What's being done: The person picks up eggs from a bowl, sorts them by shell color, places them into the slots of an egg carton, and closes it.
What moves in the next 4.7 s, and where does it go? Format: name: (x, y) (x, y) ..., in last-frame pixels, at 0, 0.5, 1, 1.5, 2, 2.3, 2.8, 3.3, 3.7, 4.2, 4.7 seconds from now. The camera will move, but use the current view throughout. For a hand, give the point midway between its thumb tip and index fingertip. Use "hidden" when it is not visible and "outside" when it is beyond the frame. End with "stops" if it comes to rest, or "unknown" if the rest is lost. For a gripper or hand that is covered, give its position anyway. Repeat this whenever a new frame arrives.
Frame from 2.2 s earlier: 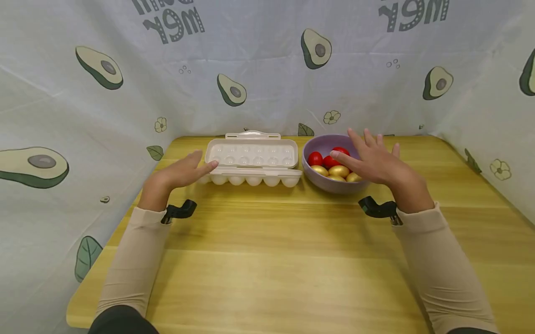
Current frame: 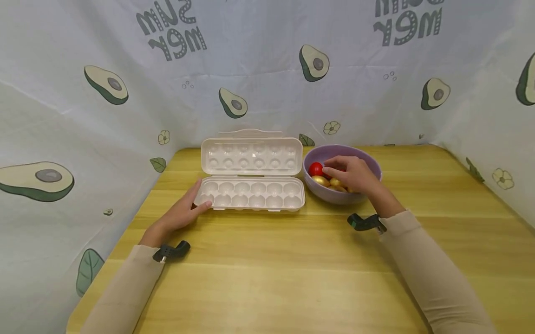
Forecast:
golden egg: (320, 182) (320, 182) (317, 179) (318, 179) (319, 178) (317, 176) (316, 174) (316, 171) (313, 165) (307, 161) (301, 161)
right hand: (334, 169) (330, 178) (329, 181) (327, 182) (328, 181) (326, 179) (325, 175) (325, 171) (323, 165) (315, 160) (310, 161)

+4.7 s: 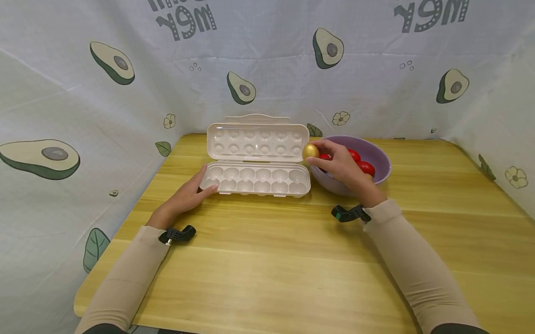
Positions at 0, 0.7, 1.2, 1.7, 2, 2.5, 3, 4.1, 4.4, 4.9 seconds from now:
golden egg: (311, 152) (306, 158) (302, 163) (301, 167) (301, 169) (300, 171) stops
right hand: (319, 152) (314, 158) (310, 164) (309, 169) (310, 172) (308, 173) (308, 175) (310, 169) (315, 161) (340, 154)

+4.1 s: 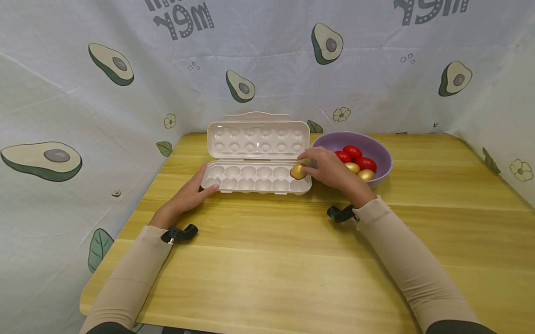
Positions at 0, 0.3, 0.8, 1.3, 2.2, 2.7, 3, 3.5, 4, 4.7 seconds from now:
right hand: (310, 166) (315, 158) (341, 151) (354, 151) (358, 163) (356, 168) stops

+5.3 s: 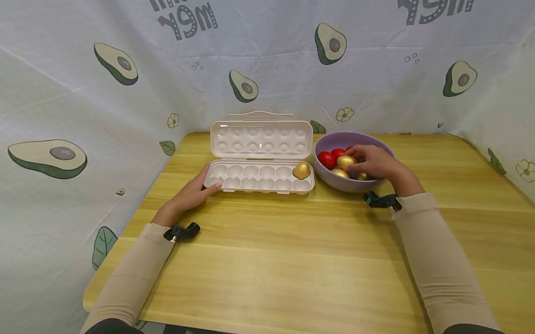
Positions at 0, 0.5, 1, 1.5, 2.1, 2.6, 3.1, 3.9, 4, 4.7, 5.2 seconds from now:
golden egg: (346, 162) (346, 161) (346, 155) (344, 150) (336, 147) (331, 146) (324, 146) (308, 145) (306, 146) (295, 146) (291, 150)
right hand: (357, 165) (357, 162) (356, 155) (352, 149) (346, 147) (339, 147) (331, 145) (316, 145) (313, 145) (301, 146) (299, 149)

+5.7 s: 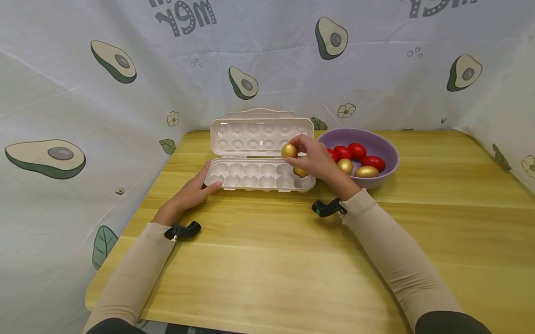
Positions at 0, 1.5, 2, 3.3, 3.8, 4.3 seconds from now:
golden egg: (289, 152) (285, 163) (285, 166) stops
right hand: (297, 152) (294, 165) (294, 167) (295, 166) (299, 157) (309, 149)

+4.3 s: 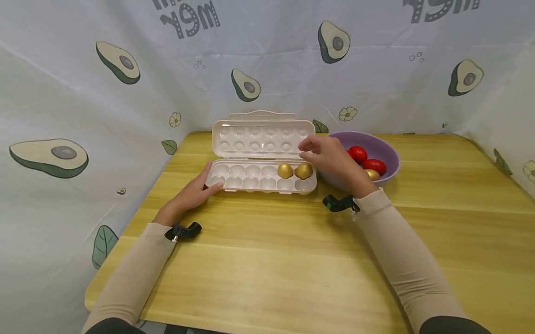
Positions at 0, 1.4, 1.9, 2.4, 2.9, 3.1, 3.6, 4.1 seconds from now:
right hand: (310, 151) (337, 143) (345, 144) (350, 149) (354, 155) (356, 155) (358, 159) (352, 163)

